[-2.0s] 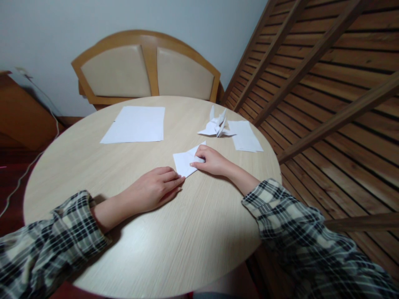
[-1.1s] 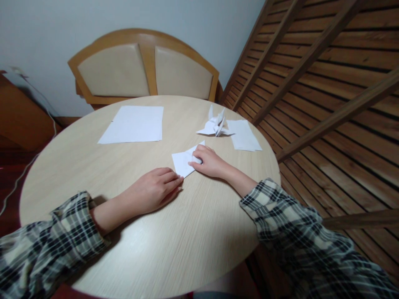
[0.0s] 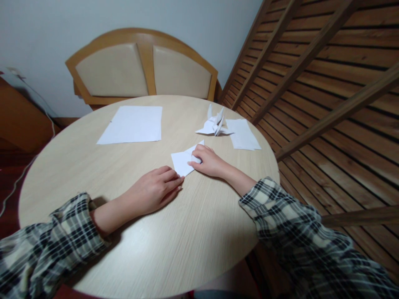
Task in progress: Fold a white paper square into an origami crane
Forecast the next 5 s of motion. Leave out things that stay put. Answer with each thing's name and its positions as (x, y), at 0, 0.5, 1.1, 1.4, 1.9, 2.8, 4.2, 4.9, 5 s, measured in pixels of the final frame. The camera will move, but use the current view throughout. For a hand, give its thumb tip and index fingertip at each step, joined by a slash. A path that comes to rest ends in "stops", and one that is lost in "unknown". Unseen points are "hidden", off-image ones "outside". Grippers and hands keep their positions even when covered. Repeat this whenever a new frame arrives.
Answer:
left hand: (182, 188)/(185, 182) (181, 188)/(187, 175) (182, 187)/(187, 180) (183, 187)/(185, 184) (180, 191)/(183, 185) (186, 173)/(185, 169) (184, 173)/(193, 167) (188, 171)/(193, 169) (189, 171)/(192, 169)
right hand: (188, 163)/(194, 164) (189, 163)/(194, 164) (189, 163)/(194, 164) (189, 163)/(193, 164) (189, 163)/(194, 164) (188, 163)/(194, 164) (194, 157)/(199, 162) stops

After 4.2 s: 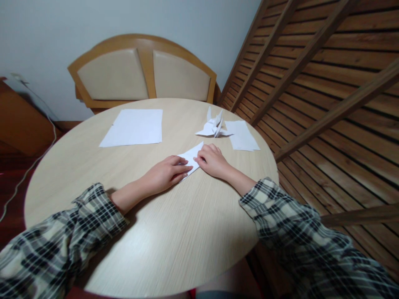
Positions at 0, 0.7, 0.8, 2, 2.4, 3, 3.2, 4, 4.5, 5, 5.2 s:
left hand: (185, 174)/(193, 168) (188, 172)/(193, 170) (189, 172)/(192, 170) (191, 175)/(193, 165) stops
right hand: (194, 158)/(199, 163) (194, 158)/(199, 163) (194, 158)/(199, 163) (190, 168)/(194, 148) (191, 167)/(195, 147) (196, 163)/(196, 147) (197, 163)/(196, 148) (200, 160)/(196, 148) stops

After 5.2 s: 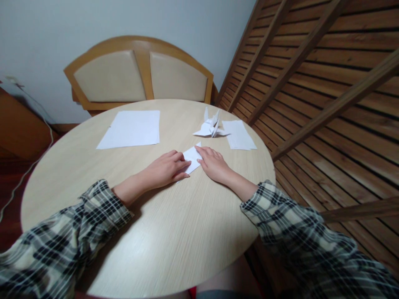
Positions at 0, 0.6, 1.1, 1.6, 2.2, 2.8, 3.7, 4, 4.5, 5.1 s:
left hand: (191, 175)/(190, 166) (190, 175)/(191, 165) (190, 175)/(190, 165) (189, 175)/(191, 166) (190, 175)/(191, 166) (189, 175)/(191, 165) (189, 175)/(191, 165) (189, 175)/(191, 165) (186, 179)/(190, 165) (182, 185)/(192, 166)
right hand: (200, 160)/(195, 148) (197, 160)/(196, 146) (191, 165)/(194, 147) (189, 167)/(192, 147) (187, 170)/(192, 147) (193, 163)/(196, 145) (200, 159)/(197, 144) (201, 159)/(196, 145) (201, 159)/(197, 146) (186, 169)/(189, 145)

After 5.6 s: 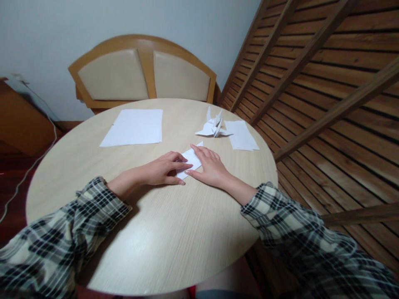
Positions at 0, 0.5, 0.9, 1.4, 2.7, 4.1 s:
partly folded white origami paper: (190, 161) (189, 159) (189, 158) (186, 163) (188, 162) (181, 170)
left hand: (184, 184)/(193, 168) (187, 184)/(193, 167) (196, 182)/(193, 167) (182, 185)/(186, 165) (178, 167)/(181, 166) (177, 164)/(173, 168)
right hand: (186, 171)/(189, 146) (194, 165)/(198, 142) (201, 159)/(194, 159) (197, 163)/(190, 162) (197, 162)/(189, 162) (187, 168)/(184, 169)

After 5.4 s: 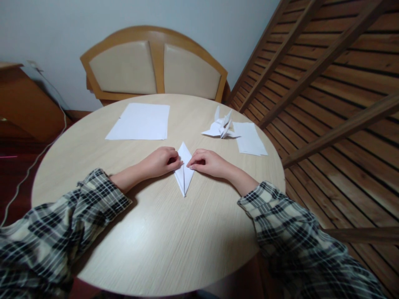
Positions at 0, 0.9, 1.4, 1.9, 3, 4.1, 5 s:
left hand: (182, 163)/(174, 167) (182, 162)/(177, 165) (182, 163)/(177, 165) (182, 163)/(177, 165) (181, 164)/(177, 163) (180, 197)/(186, 178) (171, 201)/(187, 190)

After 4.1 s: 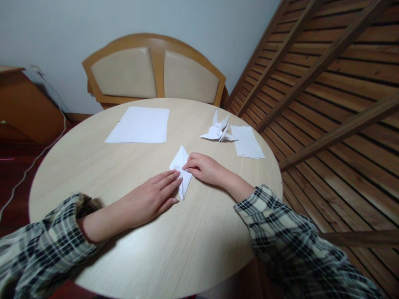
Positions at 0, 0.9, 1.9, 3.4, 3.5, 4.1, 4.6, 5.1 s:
left hand: (178, 200)/(184, 181) (169, 204)/(185, 192) (167, 207)/(184, 196) stops
right hand: (187, 169)/(182, 173) (187, 169)/(182, 173) (187, 169)/(182, 173) (183, 179)/(183, 172) stops

